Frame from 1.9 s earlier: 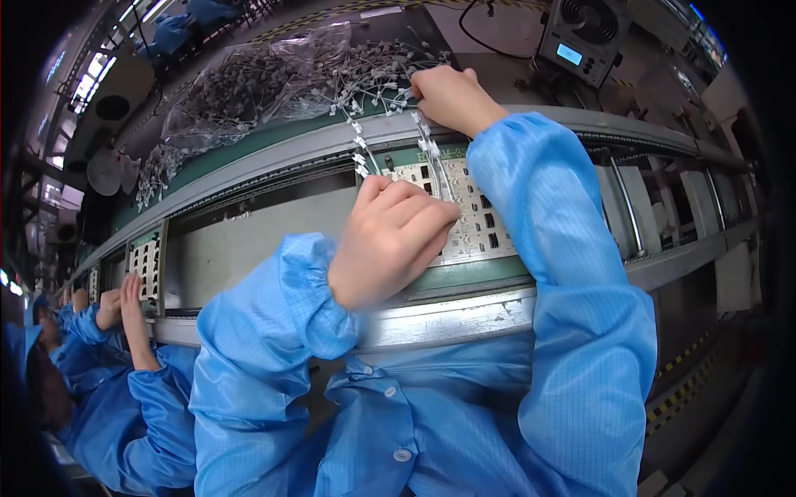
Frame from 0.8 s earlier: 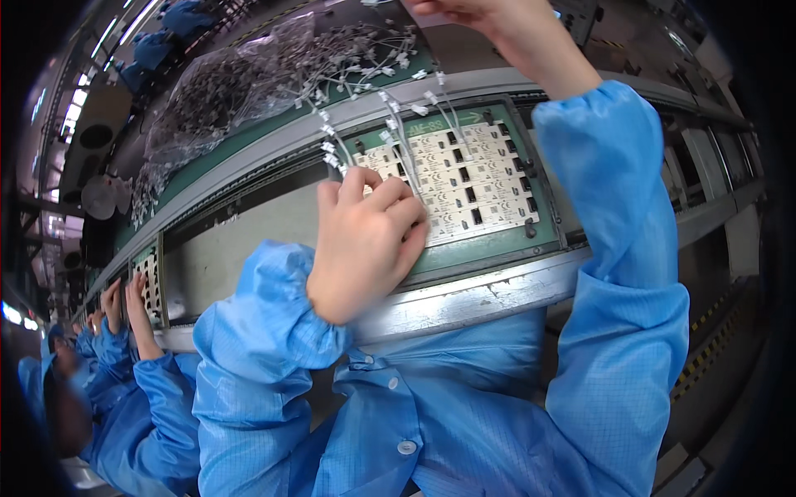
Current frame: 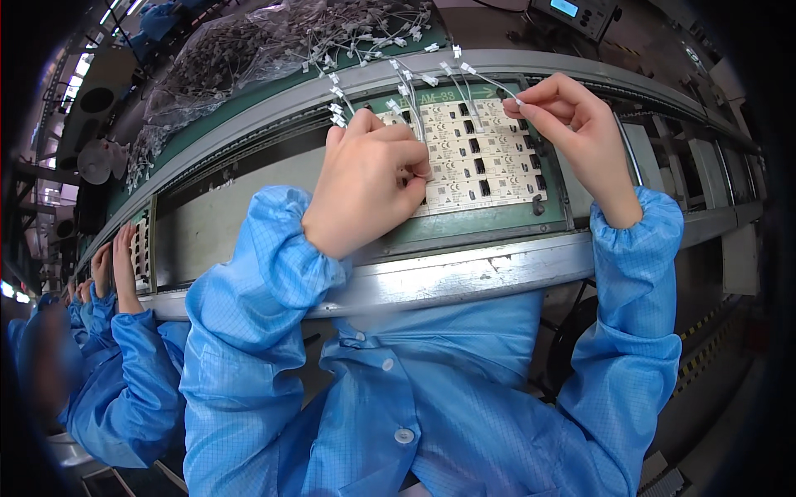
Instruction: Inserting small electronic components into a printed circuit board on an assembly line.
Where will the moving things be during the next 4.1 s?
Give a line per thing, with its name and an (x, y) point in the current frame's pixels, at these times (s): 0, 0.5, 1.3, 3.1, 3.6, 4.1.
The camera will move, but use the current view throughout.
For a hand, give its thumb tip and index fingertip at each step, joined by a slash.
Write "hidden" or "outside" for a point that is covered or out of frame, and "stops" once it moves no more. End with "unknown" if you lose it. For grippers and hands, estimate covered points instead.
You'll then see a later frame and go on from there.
white connector wire: (489, 80) hidden hidden (585, 116) (567, 149) (557, 146)
left hand: (410, 179)/(414, 176) (430, 158)/(420, 163) (428, 145)/(422, 147) (337, 158)/(334, 129) (394, 67)/(411, 51) (412, 49)/(425, 42)
right hand: (527, 107)/(521, 102) (540, 93)/(542, 89) (544, 86)/(547, 83) (612, 138)/(608, 129) (578, 149)/(577, 146) (574, 141)/(572, 140)

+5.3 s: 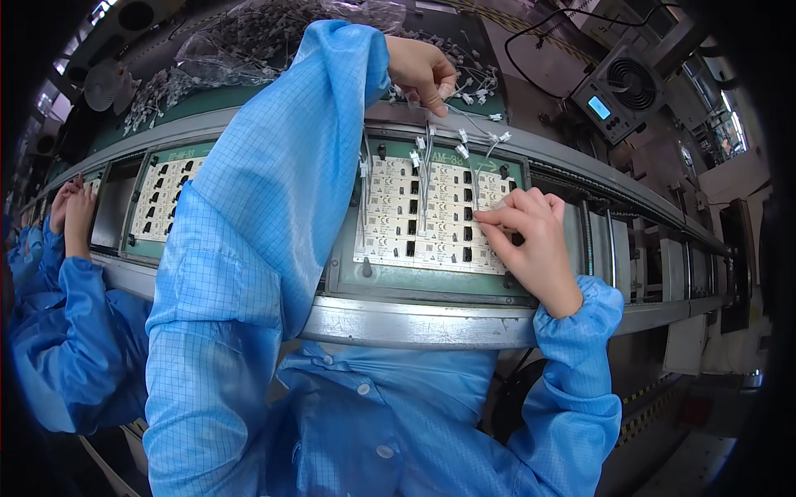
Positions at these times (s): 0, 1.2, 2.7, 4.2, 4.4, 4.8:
white connector wire: (470, 122) (430, 99) (426, 204) hidden hidden hidden
white connector wire: hidden (461, 81) (504, 154) (485, 196) stops
white connector wire: hidden hidden hidden hidden (470, 118) (418, 117)
left hand: (443, 120)/(435, 100) (413, 72)/(417, 68) (404, 265)/(406, 250) (426, 9)/(423, 7) (461, 128)/(453, 119) (401, 164)/(394, 156)
right hand: (489, 229)/(486, 220) (482, 66)/(482, 60) (555, 170)/(540, 154) (495, 237)/(497, 229) (496, 243)/(501, 237) (499, 245)/(501, 242)

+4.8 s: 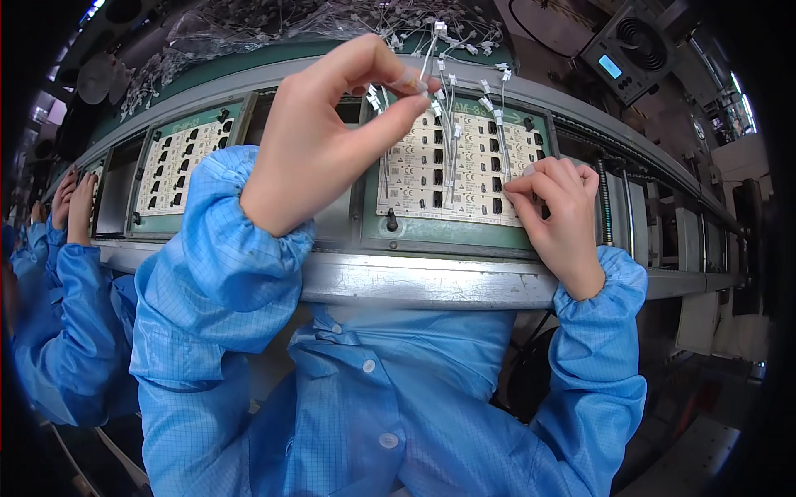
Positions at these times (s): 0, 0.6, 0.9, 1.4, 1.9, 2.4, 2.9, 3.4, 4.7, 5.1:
white connector wire: (430, 55) (474, 112) (478, 122) (488, 138) (512, 162) hidden hidden hidden hidden hidden
left hand: (415, 104)/(406, 95) (454, 165)/(452, 154) (460, 170)/(457, 159) (472, 184)/(473, 176) (494, 195)/(492, 187) (505, 207)/(513, 203) (509, 200)/(501, 188) (512, 198)/(504, 188) (492, 105)/(465, 85) (494, 104)/(496, 91)
right hand: (517, 196)/(519, 193) (516, 192)/(516, 185) (518, 186)/(520, 181) (521, 186)/(523, 180) (522, 180)/(523, 177) (591, 153)/(585, 147) (604, 149)/(594, 141) (602, 149)/(595, 140) (521, 81)/(517, 69) (541, 112)/(539, 113)

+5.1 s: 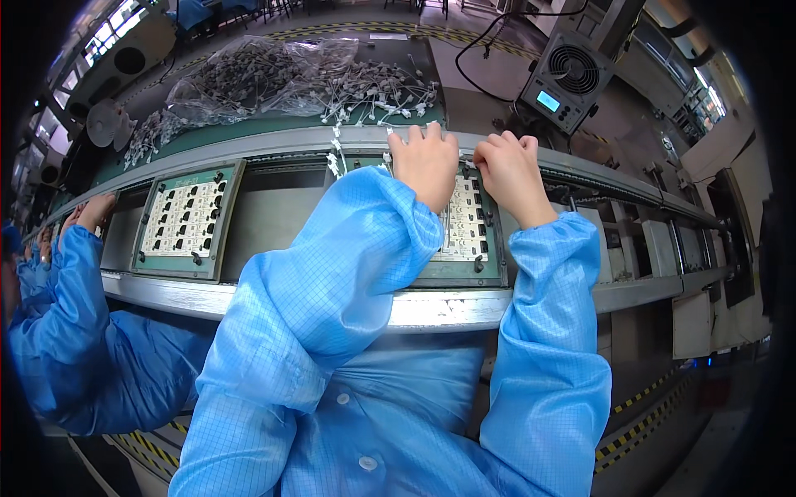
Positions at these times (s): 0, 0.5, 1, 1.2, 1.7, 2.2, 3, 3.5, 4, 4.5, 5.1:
left hand: (439, 160)/(441, 149) (417, 142)/(415, 142) (406, 150)/(395, 144) (407, 154)/(410, 148) (395, 158)/(403, 160) (409, 158)/(414, 159) (406, 157)/(411, 156) (419, 157)/(419, 159) (357, 140)/(337, 133) (365, 146)/(366, 140) (373, 153)/(392, 136)
right hand: (482, 161)/(480, 162) (486, 161)/(478, 164) (462, 154)/(446, 147) (474, 158)/(465, 157) (434, 150)/(450, 154) (463, 151)/(471, 156) (444, 162)/(453, 160) (449, 159)/(460, 155) (431, 150)/(440, 142) (393, 158)/(403, 158) (391, 160)/(403, 160)

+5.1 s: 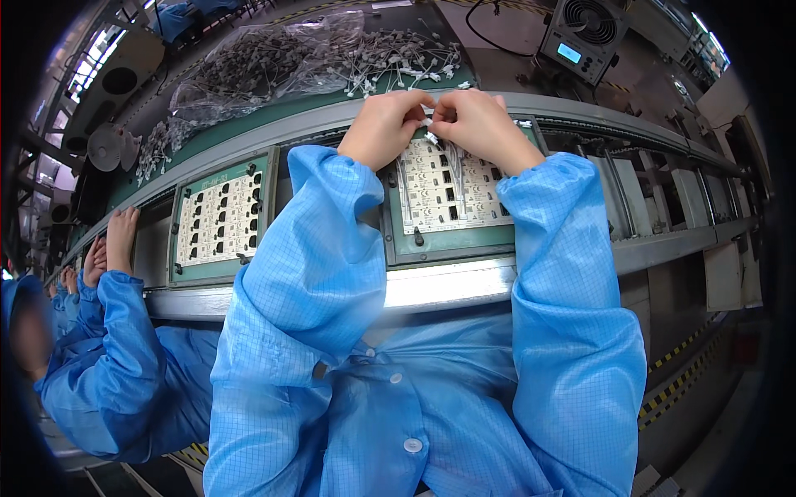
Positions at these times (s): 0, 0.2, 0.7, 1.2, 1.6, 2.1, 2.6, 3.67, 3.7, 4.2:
green carrier tray with circuit board: (458, 186) (458, 186) (458, 186) (492, 161) (555, 146) (638, 139) (660, 139) stops
green carrier tray with circuit board: (220, 220) (220, 220) (220, 220) (228, 221) (170, 246) (232, 253) (365, 209) (374, 192) stops
white connector wire: hidden hidden hidden hidden hidden hidden hidden (313, 75) (310, 83) (305, 139)
white connector wire: hidden hidden hidden hidden hidden hidden hidden (373, 87) (378, 81) (347, 130)
left hand: (413, 121)/(430, 101) (413, 120)/(431, 101) (282, 156)/(278, 134) (174, 206)/(166, 196) (123, 232)/(119, 232) (170, 236)/(159, 228) (278, 194)/(266, 177) (295, 92)/(291, 79) (293, 100)/(288, 86) (317, 172)/(317, 167)
right hand: (433, 126)/(444, 125) (436, 123)/(445, 126) (429, 126)/(424, 116) (424, 241)/(409, 215) (541, 183)/(534, 174) (633, 163)/(630, 157) (626, 149)/(619, 138) (381, 84)/(384, 78) (386, 75)/(387, 70) (366, 147)/(362, 139)

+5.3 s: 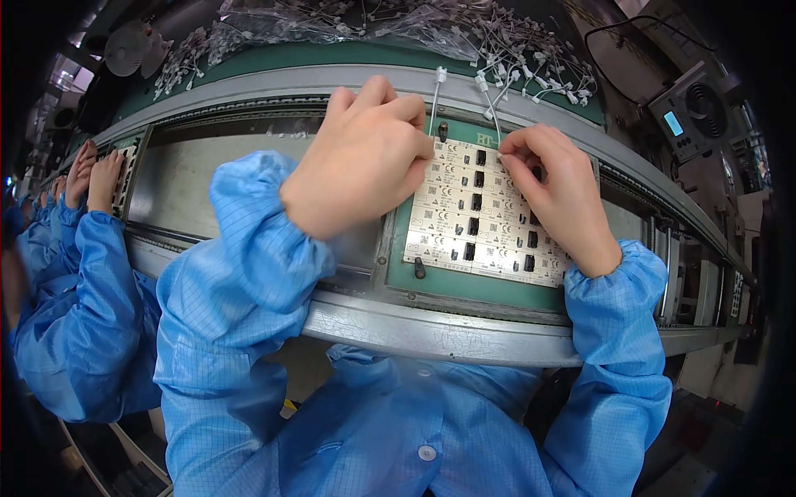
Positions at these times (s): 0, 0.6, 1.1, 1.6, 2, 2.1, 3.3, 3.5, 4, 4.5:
white connector wire: (493, 112) (494, 117) (497, 121) (492, 129) stops
white connector wire: hidden hidden (458, 43) (455, 138) (455, 122) (452, 113) (423, 118) (425, 109) (434, 106) (440, 105)
white connector wire: hidden hidden hidden hidden hidden hidden (613, 116) (633, 129) (621, 122) (637, 122)
left hand: (418, 160)/(418, 158) (471, 111)/(468, 93) (430, 39)/(432, 29) (418, 138)/(436, 127) (413, 149)/(434, 139) (413, 140)/(430, 130) (411, 172)/(415, 163) (416, 160)/(417, 150) (420, 163)/(426, 157) (418, 170)/(426, 163)
right hand: (508, 160)/(509, 150) (505, 168)/(507, 163) (503, 172)/(504, 170) (539, 115)/(532, 104) (520, 99)/(516, 91) (533, 87)/(526, 75) (648, 158)/(635, 132) (651, 174)/(639, 151) (639, 177)/(627, 156) (648, 191)/(639, 171)

